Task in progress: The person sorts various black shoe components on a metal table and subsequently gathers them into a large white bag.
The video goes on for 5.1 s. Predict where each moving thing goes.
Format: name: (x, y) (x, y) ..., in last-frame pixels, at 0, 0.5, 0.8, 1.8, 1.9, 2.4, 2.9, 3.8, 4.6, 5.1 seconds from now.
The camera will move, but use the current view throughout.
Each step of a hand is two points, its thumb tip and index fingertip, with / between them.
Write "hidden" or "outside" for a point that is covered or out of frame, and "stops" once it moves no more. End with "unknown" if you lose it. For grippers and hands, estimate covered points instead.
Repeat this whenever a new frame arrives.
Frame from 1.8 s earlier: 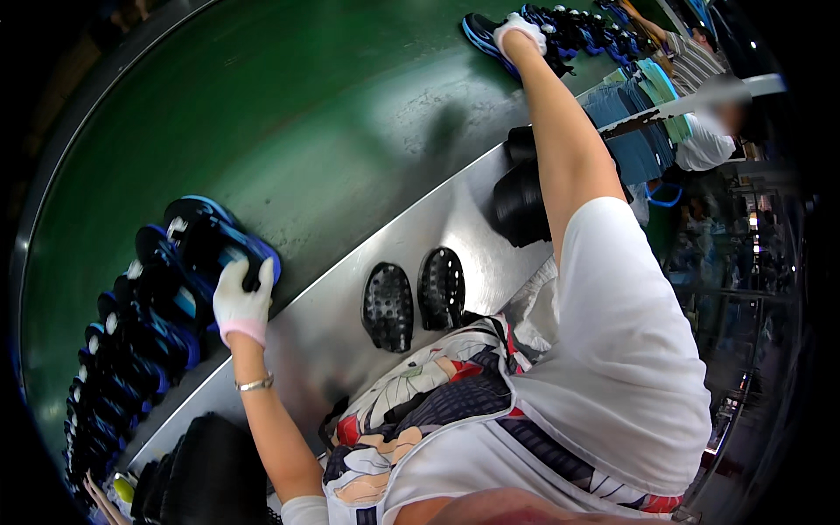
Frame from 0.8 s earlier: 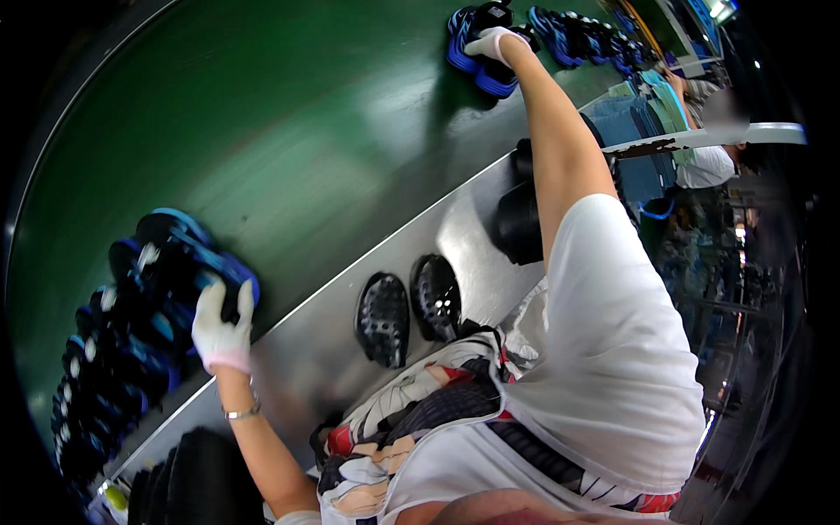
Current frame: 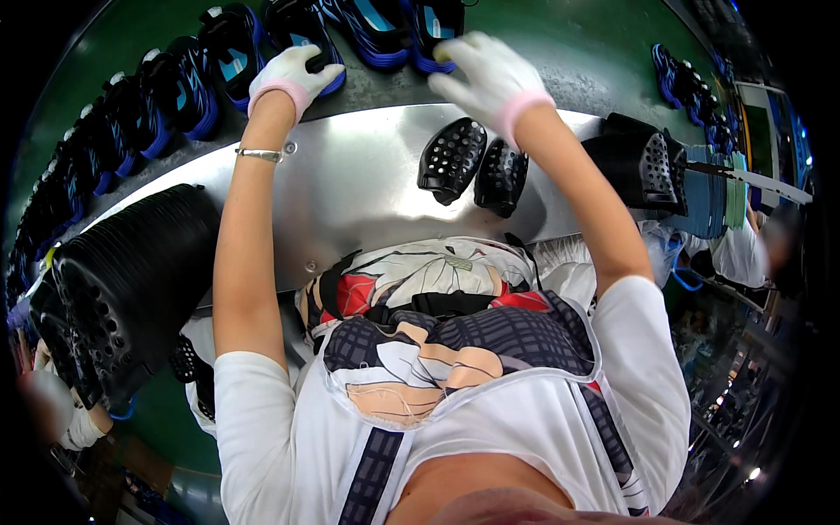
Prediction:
black and blue sneaker: (370, 29) (370, 29) (370, 29) (324, 8) (322, 8) (315, 15) (310, 15) (310, 24) stops
black and blue sneaker: (436, 33) (436, 33) (436, 33) (436, 33) (436, 33) (436, 33) (436, 33) (436, 33) (436, 33) (375, 23)
black perforated shoe insert: (451, 159) (459, 157) (416, 120) hidden hidden hidden hidden hidden hidden hidden
black perforated shoe insert: (501, 176) (501, 176) (501, 176) (501, 176) (501, 176) (501, 176) (501, 176) (517, 171) (400, 68) (398, 33)
left hand: (341, 66)/(311, 51) (388, 75)/(375, 54) (393, 50)/(431, 62) (390, 61)/(376, 43) (391, 61)/(375, 49) (385, 61)/(371, 61) (375, 60)/(362, 56) (388, 64)/(383, 36) (393, 63)/(399, 58) (398, 67)/(388, 61)
right hand: (434, 82)/(442, 59) (460, 203)/(477, 158) (446, 179)/(450, 113) (368, 18)/(375, 12) (364, 24)/(361, 17) (356, 32)/(353, 24) (345, 15)/(351, 17) (514, 207)/(529, 182) (423, 100)/(447, 99) (402, 16)/(430, 21)

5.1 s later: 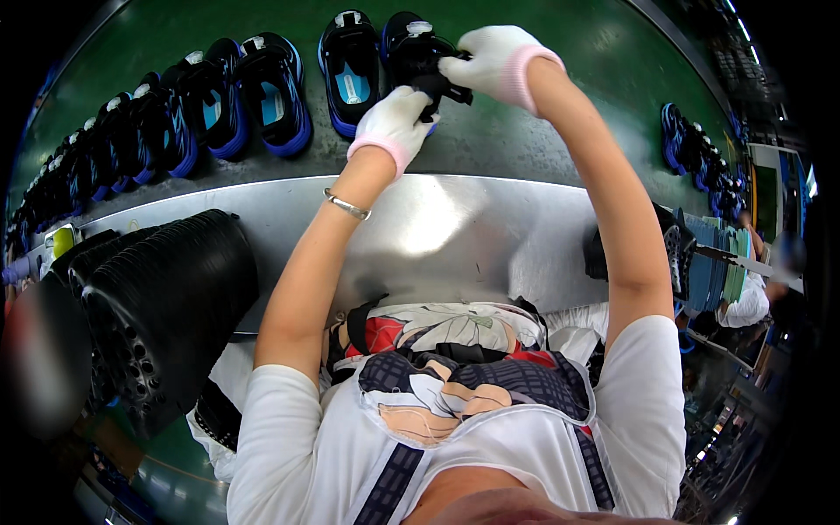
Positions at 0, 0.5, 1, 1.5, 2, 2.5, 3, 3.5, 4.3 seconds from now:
black and blue sneaker: (412, 63) (403, 63) (393, 65) (380, 61) (368, 60) stops
left hand: (432, 118)/(422, 108) (427, 130)/(414, 126) (421, 126)/(410, 126) (400, 121)/(392, 116) (369, 250)/(365, 220) (371, 272)/(371, 252) (376, 271)/(377, 253) (369, 271)/(370, 252) (356, 275)/(354, 250)
right hand: (447, 70)/(473, 75) (413, 86)/(426, 84) (425, 78)/(421, 71) (398, 85)/(397, 76) (532, 259)/(538, 245) (526, 265)/(528, 247) (537, 259)/(536, 244) (537, 259)/(534, 252) (528, 264)/(530, 254)

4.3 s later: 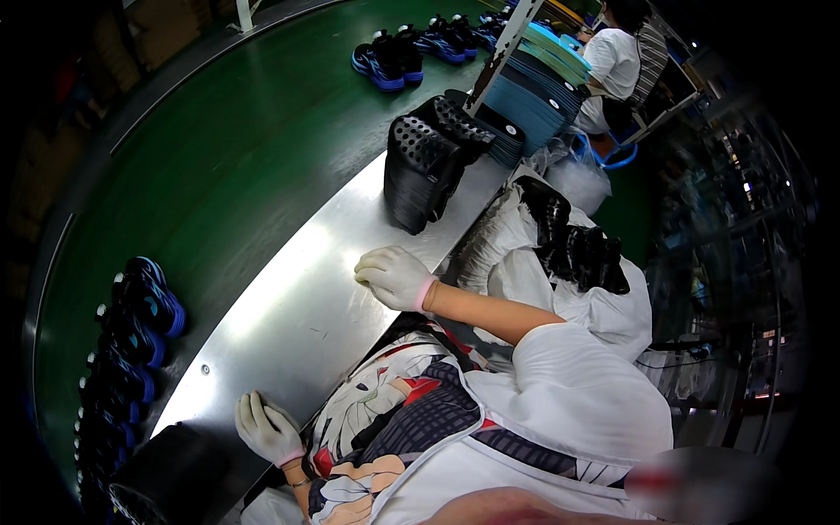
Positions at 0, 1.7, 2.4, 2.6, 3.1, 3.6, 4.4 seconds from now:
left hand: (267, 411)/(252, 396) (252, 360)/(238, 337) (246, 321)/(236, 305) (249, 323)/(238, 307) (253, 328)/(239, 314) (262, 319)/(249, 305) (249, 330)/(243, 315)
right hand: (372, 285)/(363, 278) (359, 280)/(340, 265) (362, 285)/(336, 271) (320, 210)/(312, 199) (402, 95)/(412, 88) (352, 243)/(333, 228) (383, 280)/(368, 262)

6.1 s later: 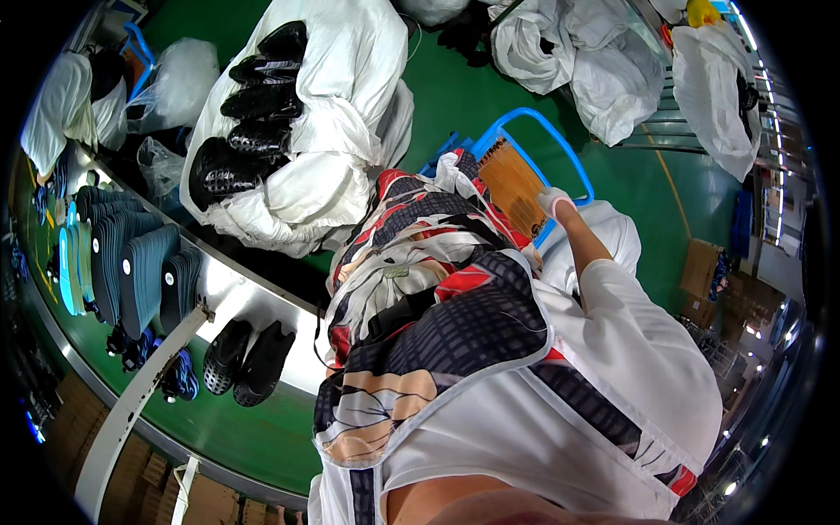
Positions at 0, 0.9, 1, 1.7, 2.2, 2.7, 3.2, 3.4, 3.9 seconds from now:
left hand: (334, 361)/(316, 355) (330, 369)/(316, 364) (326, 365)/(313, 359) (307, 278)/(297, 270) (320, 100)/(311, 98) (409, 23)/(405, 25) (496, 3)/(492, 4) (529, 5)/(530, 7) (722, 68)/(730, 75)
right hand: (536, 195)/(537, 196) (519, 186)/(520, 187) (521, 183)/(522, 186) (556, 165)/(563, 149) (535, 178)/(530, 179) (530, 170)/(525, 172) (522, 176)/(517, 177) (526, 167)/(522, 169) (687, 128)/(687, 129)

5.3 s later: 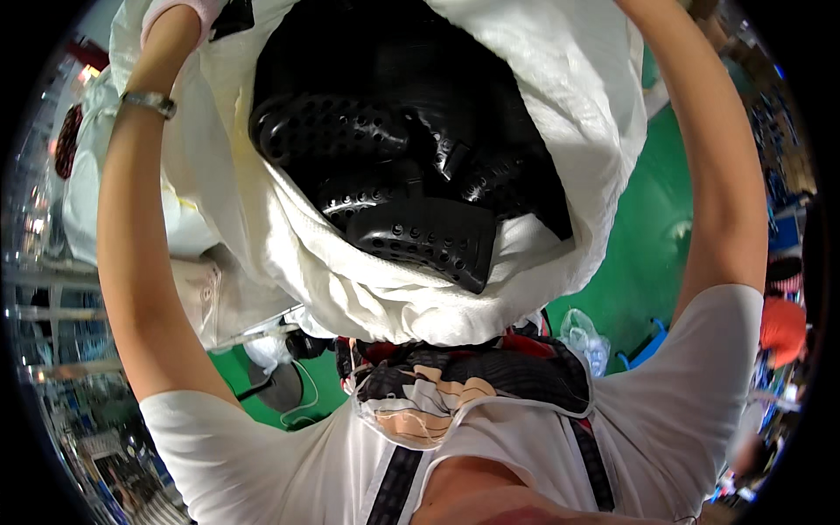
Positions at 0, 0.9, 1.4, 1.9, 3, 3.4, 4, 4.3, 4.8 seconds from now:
black perforated shoe insert: (231, 18) (176, 121) (329, 210) (337, 209) (351, 212) (345, 207) (412, 206) (428, 222) (421, 253)
large white sack of inserts: (413, 177) (359, 204) stops
left hand: outside (149, 60)/(168, 58) (279, 165)/(312, 159) (298, 160)/(313, 176) (321, 155)/(329, 172) (315, 147)/(330, 177) (393, 126)/(350, 146) (422, 137)/(372, 177) (418, 148)/(356, 185)
right hand: outside (333, 140)/(305, 83) (260, 96)/(252, 73) (251, 110)/(241, 82) (227, 111)/(219, 89) (202, 115)/(196, 94) (235, 55)/(226, 40) (253, 85)/(239, 68) (264, 98)/(251, 82)

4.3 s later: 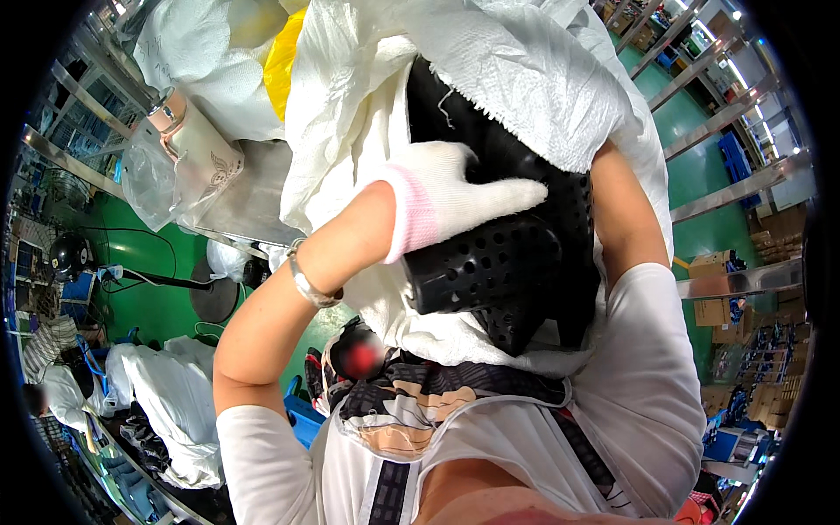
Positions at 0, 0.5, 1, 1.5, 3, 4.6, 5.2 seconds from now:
black perforated shoe insert: (483, 265) (457, 285) (391, 255) (636, 105) hidden hidden hidden
stack of black shoe inserts: hidden hidden hidden hidden (500, 125) (133, 381) (162, 426)
large white sack of inserts: (475, 190) (475, 190) (475, 190) (540, 211) (492, 182) (492, 182) hidden
left hand: (537, 200)/(458, 192) (527, 205)/(439, 188) (458, 101)/(423, 128) (604, 14)/(570, 29) (491, 147)/(409, 75) (159, 393)/(135, 363) (175, 429)/(161, 416)
right hand: (432, 39)/(427, 14) (432, 58)/(427, 34) (456, 50)/(451, 28) (566, 41)/(556, 21) (434, 50)/(427, 36) unknown

